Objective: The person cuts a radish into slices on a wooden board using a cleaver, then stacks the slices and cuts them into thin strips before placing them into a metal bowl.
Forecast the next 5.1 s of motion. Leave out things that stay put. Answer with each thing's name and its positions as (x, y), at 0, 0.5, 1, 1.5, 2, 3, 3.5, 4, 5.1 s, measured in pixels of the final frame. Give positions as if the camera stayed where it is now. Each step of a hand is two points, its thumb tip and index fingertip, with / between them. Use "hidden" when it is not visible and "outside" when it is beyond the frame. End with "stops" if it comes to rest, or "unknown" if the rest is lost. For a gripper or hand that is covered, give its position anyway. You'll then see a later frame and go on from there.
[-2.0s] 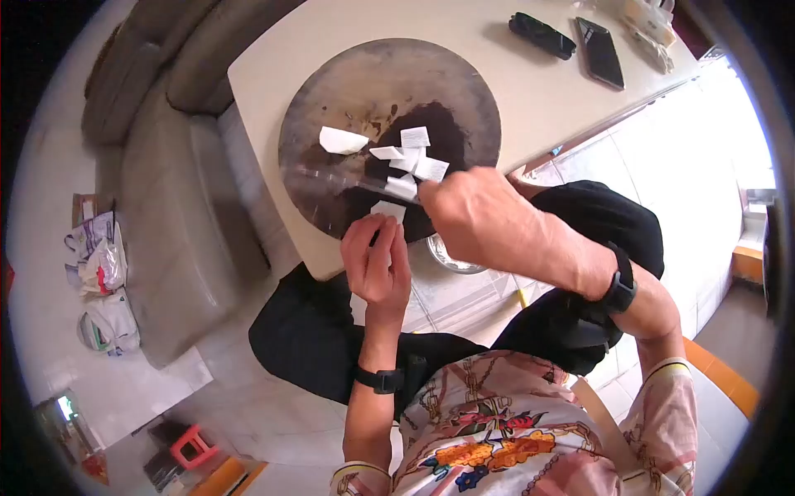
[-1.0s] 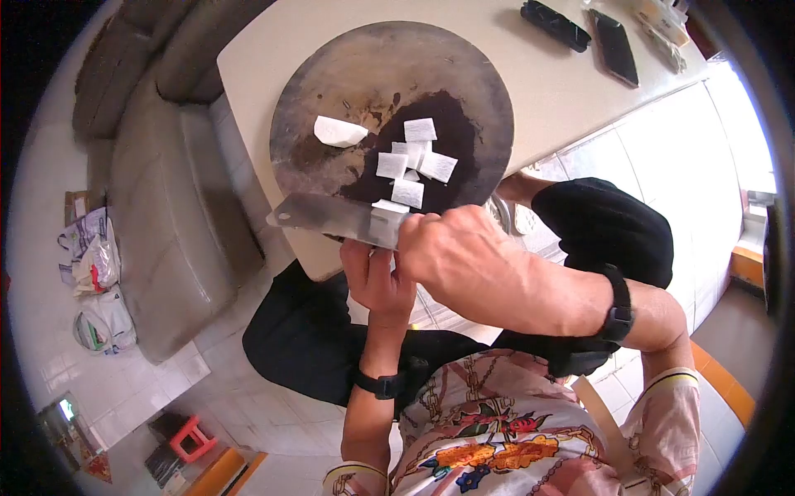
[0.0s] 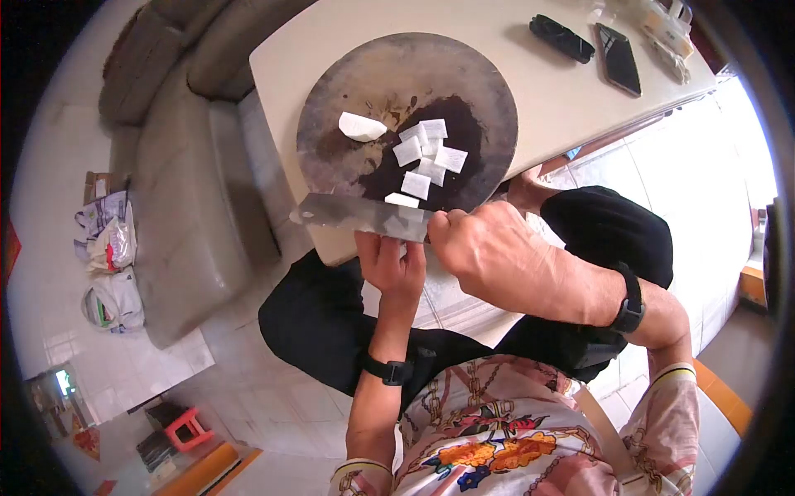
steel cleaver with black handle: (365, 216) (353, 202) (357, 205) (368, 225) (356, 188) (363, 222) (365, 182) (371, 230) (359, 208)
right hand: (465, 254)/(463, 243) (439, 237)/(435, 231) (457, 236)/(456, 227) (469, 252)/(460, 233) (431, 223)/(435, 213) (457, 254)/(443, 225) (452, 226)/(457, 217) (470, 256)/(455, 232) (454, 236)/(458, 228)

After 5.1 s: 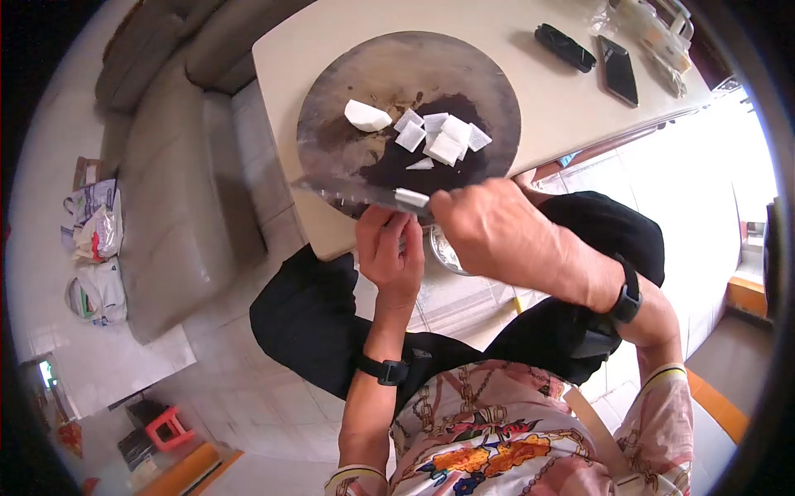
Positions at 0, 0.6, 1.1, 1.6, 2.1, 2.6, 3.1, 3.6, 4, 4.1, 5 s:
steel cleaver with black handle: (363, 196) (373, 220) (353, 189) (373, 216) (371, 215) (372, 152) (409, 106) (449, 100) (451, 105) (452, 112) (413, 157)
left hand: (410, 219)/(405, 210) (414, 230)/(404, 214) (415, 221)/(406, 212) (413, 224)/(403, 214) (411, 229)/(404, 215) (413, 214)/(405, 207) (412, 216)/(409, 192) (405, 208)/(416, 193) (404, 199)/(400, 188) (396, 198)/(392, 189) (399, 204)/(404, 187)
right hand: (459, 228)/(463, 221) (472, 247)/(458, 219) (433, 221)/(434, 217) (477, 248)/(469, 237) (464, 250)/(455, 226) (446, 204)/(450, 197) (452, 163)/(462, 191) (474, 166)/(487, 191) (484, 175)/(490, 195) (486, 180)/(490, 200) (472, 213)/(485, 214)

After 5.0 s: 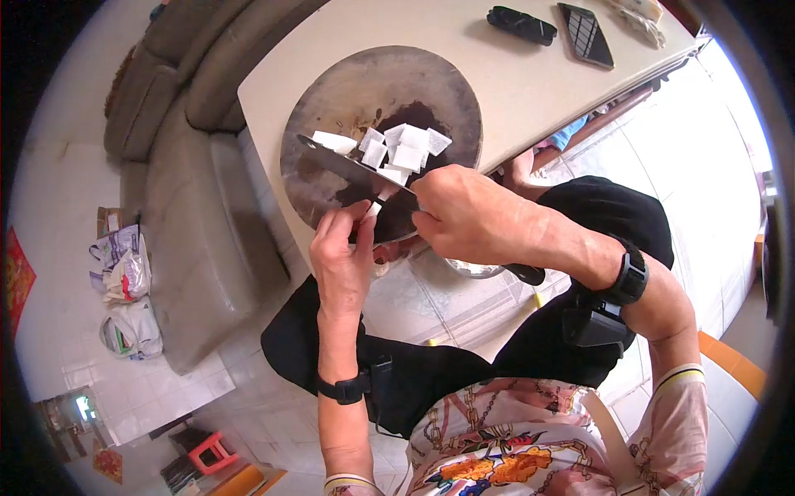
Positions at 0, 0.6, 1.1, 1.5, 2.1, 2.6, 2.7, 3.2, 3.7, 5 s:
steel cleaver with black handle: (360, 177) (368, 187) (369, 185) (369, 184) (370, 186) (378, 187) (378, 188) (377, 202) (372, 214) (349, 198)
left hand: (370, 222)/(370, 205) (354, 210)/(356, 203) (364, 222)/(359, 205) (362, 227)/(364, 211) (363, 217)/(367, 210) (365, 226)/(362, 213) (368, 226)/(368, 212) (376, 225)/(376, 213) (375, 232)/(374, 215) (377, 232)/(371, 223)
right hand: (427, 220)/(444, 218) (429, 223)/(448, 219) (431, 225)/(448, 220) (432, 225)/(449, 220) (434, 226)/(449, 223) (445, 223)/(457, 224) (447, 226)/(459, 226) (459, 241)/(465, 235) (470, 267)/(462, 244) (436, 237)/(427, 223)

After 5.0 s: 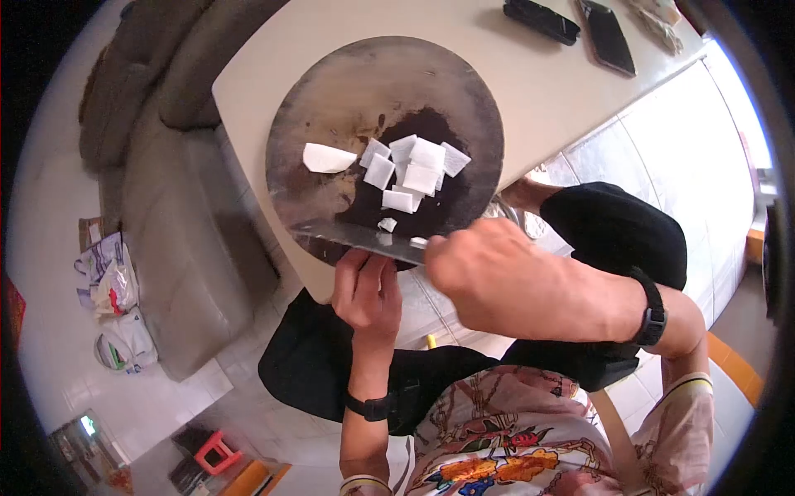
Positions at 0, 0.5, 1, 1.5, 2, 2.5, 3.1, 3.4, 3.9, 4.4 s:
steel cleaver with black handle: (360, 238) (375, 248) (375, 251) (343, 242) (359, 229) (368, 245) (359, 247) (354, 248) (342, 223) (360, 186)
small white radish piece: hidden (388, 238) (388, 239) (383, 236) (387, 238) (384, 240) (384, 239) (384, 237) (382, 239) (369, 226)
left hand: (385, 258)/(380, 251) (385, 260)/(381, 255) (381, 263)/(379, 249) (384, 262)/(378, 254) (385, 253)/(384, 245) (384, 254)/(382, 248) (383, 257)/(380, 251) (383, 259)/(380, 252) (380, 254)/(379, 248) (376, 236)/(363, 218)
right hand: (461, 283)/(452, 268) (493, 298)/(484, 280) (488, 308)/(477, 276) (433, 294)/(429, 280) (472, 278)/(473, 272) (483, 284)/(477, 277) (471, 283)/(468, 275) (464, 290)/(458, 282) (436, 263)/(441, 256) (436, 240)/(458, 253)

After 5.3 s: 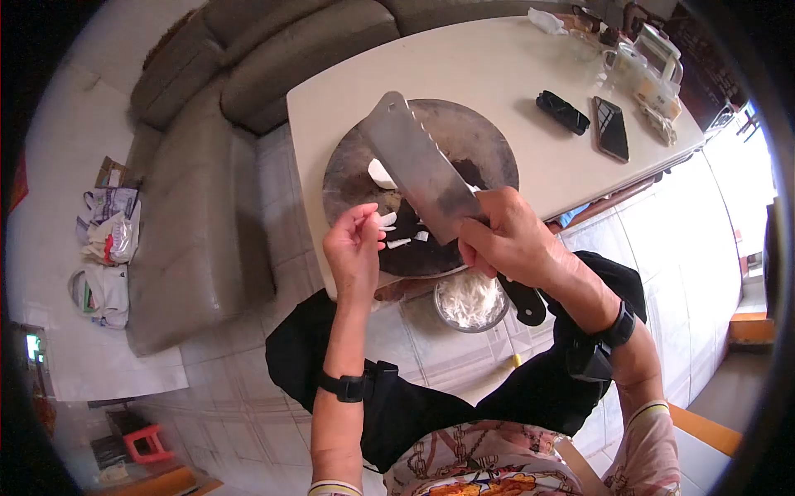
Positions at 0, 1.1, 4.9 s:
steel cleaver with black handle: (417, 165) (460, 100) (446, 101)
left hand: (373, 215)/(376, 208) (363, 211)/(368, 203) (383, 192)/(387, 176)
right hand: (465, 231)/(477, 253) (466, 157)/(453, 164) (449, 159)/(463, 156)

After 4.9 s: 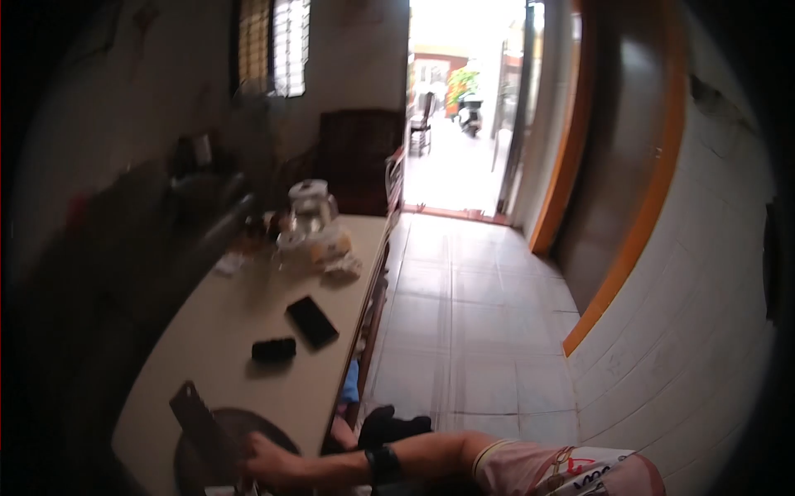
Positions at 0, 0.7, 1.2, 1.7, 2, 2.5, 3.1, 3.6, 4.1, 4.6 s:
steel cleaver with black handle: (202, 425) (213, 413) (223, 405) (227, 402) (226, 407) (237, 452) (275, 478) (312, 482) (322, 478) (302, 487)
pile of white radish slices: (261, 481) (261, 481) (255, 462) (248, 460) (252, 460) stops
left hand: outside/(220, 492) outside/(243, 493) (271, 477)/(253, 466) (264, 493)/(245, 477) (251, 478)/(239, 465) outside/(263, 492) outside/(265, 489) outside/(268, 488) outside/(272, 488) outside
right hand: (236, 462)/(242, 449) (236, 433)/(238, 445) (249, 424)/(254, 435) (252, 426)/(255, 436) (249, 429)/(254, 440) (295, 463)/(305, 456) (334, 480)/(341, 475) (372, 488)/(383, 481) (377, 489)/(388, 483) outside/(378, 494)

